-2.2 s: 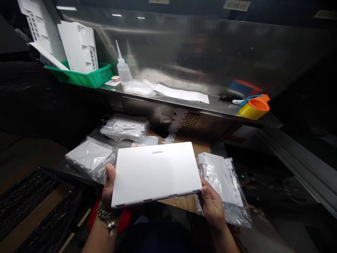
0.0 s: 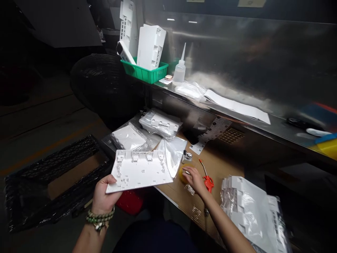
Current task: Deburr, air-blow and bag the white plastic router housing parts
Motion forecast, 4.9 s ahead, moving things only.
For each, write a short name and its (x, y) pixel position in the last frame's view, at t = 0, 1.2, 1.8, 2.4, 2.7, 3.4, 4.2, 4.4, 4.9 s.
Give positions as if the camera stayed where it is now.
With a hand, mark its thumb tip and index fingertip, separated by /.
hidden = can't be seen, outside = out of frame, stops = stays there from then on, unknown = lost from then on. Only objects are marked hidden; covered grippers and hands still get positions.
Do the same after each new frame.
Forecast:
white plastic router housing: (140, 170) (153, 151) (162, 157) (163, 163) (166, 164) (158, 160) (153, 167) (150, 175) (156, 182)
small white deburring tool: (186, 173) (185, 153) (153, 180) hidden hidden (201, 176) (196, 182) (203, 165) (198, 156)
left hand: (118, 181)/(122, 158) (143, 157)/(139, 137) (153, 170)/(144, 142) (154, 177)/(147, 146) (155, 177)/(150, 147) (131, 173)/(142, 143) (125, 176)/(140, 144) (120, 183)/(135, 150) (130, 192)/(136, 160)
right hand: (182, 176)/(181, 171) (184, 153)/(184, 151) (157, 183)/(152, 180) (154, 194)/(145, 195) (154, 189)/(148, 190) (204, 180)/(202, 176) (200, 183)/(197, 179) (206, 169)/(204, 165) (202, 158)/(199, 156)

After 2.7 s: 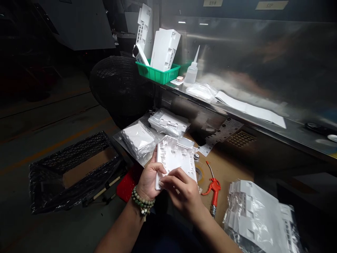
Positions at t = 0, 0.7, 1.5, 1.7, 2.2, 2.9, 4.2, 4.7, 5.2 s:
white plastic router housing: (176, 160) (169, 156) (165, 163) (161, 170) (166, 177) (166, 182) (155, 165) (130, 175) (113, 191)
small white deburring tool: hidden (212, 174) (206, 180) (214, 164) (208, 154) (181, 160) hidden (193, 172) (193, 172)
orange air blow gun: (215, 187) (215, 187) (215, 187) (215, 187) (215, 187) (215, 187) (215, 186) (211, 191) (167, 225)
left hand: (167, 172)/(161, 144) (145, 165)/(153, 140) (140, 168)/(152, 140) (135, 174)/(147, 146) (142, 184)/(147, 156) (166, 191)/(164, 158) (133, 162)/(145, 154) (113, 186)/(117, 175) (108, 203)/(106, 197)
right hand: (167, 182)/(160, 183) (214, 179)/(212, 175) (210, 181)/(207, 178) (216, 168)/(214, 164) (213, 157)/(210, 155) (183, 164)/(182, 161) (215, 190)/(219, 192) (208, 194)/(202, 186) (161, 236)/(162, 229)

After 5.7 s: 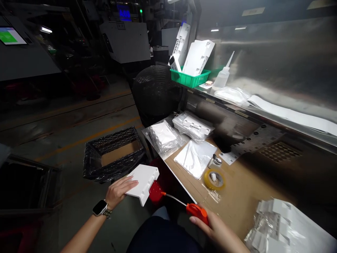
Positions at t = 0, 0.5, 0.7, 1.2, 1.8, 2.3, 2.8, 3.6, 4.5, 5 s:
white plastic router housing: (141, 182) (128, 165) (132, 160) (179, 175) (254, 216) (277, 227) (269, 211) (269, 211) (282, 226) (289, 235)
orange air blow gun: (196, 212) (200, 213) (201, 213) (241, 201) hidden hidden hidden hidden (239, 193) (239, 193)
left hand: (129, 187)/(131, 181) (127, 175)/(127, 171) (132, 171)/(130, 167) (168, 169)/(168, 167) (205, 160)/(205, 152) (190, 164)/(189, 159) (198, 161)/(201, 157) (192, 166)/(194, 163) (205, 156)/(208, 139) (207, 150)/(207, 147)

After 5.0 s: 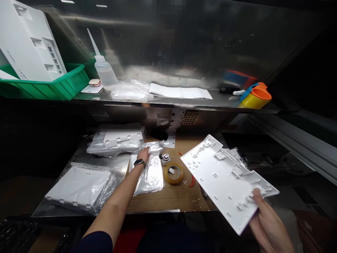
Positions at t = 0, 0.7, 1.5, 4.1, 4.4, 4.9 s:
white plastic router housing: (227, 181) (226, 177) (214, 176) (238, 193) (234, 198) (108, 195)
clear plastic bag: (147, 169) (147, 169) (146, 168) (235, 185) (236, 192) (116, 196)
left hand: (153, 152)/(151, 148) (150, 154)/(149, 150) (143, 185)/(143, 182) (222, 211)/(223, 178) (252, 250)/(251, 228) (106, 212)/(87, 211)
right hand: (252, 188)/(244, 182) (248, 180)/(240, 177) (236, 180)/(229, 173) (260, 191)/(255, 180) unknown

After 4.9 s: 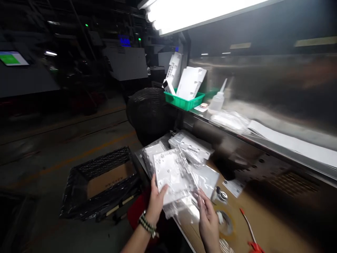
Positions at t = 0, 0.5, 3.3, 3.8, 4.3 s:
white plastic router housing: (173, 176) (160, 159) stops
clear plastic bag: (175, 181) (161, 162) (159, 160) stops
left hand: (169, 184)/(159, 174) (156, 159)/(151, 156) (193, 152)/(195, 154) (186, 155)/(187, 156) (185, 163)/(183, 165)
right hand: (200, 201)/(198, 194) (206, 188)/(205, 186) (210, 164)/(212, 163) stops

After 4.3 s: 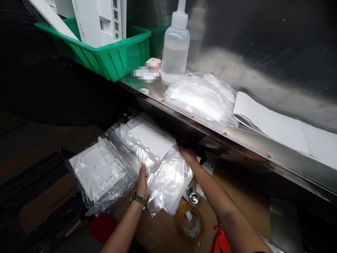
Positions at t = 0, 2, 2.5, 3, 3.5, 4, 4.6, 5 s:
stack of bagged white housings: (147, 141) (144, 164) stops
pile of empty clear bags: (171, 181) (175, 198) hidden hidden hidden hidden hidden hidden
left hand: (144, 165)/(145, 164) (172, 225)/(168, 202) unknown

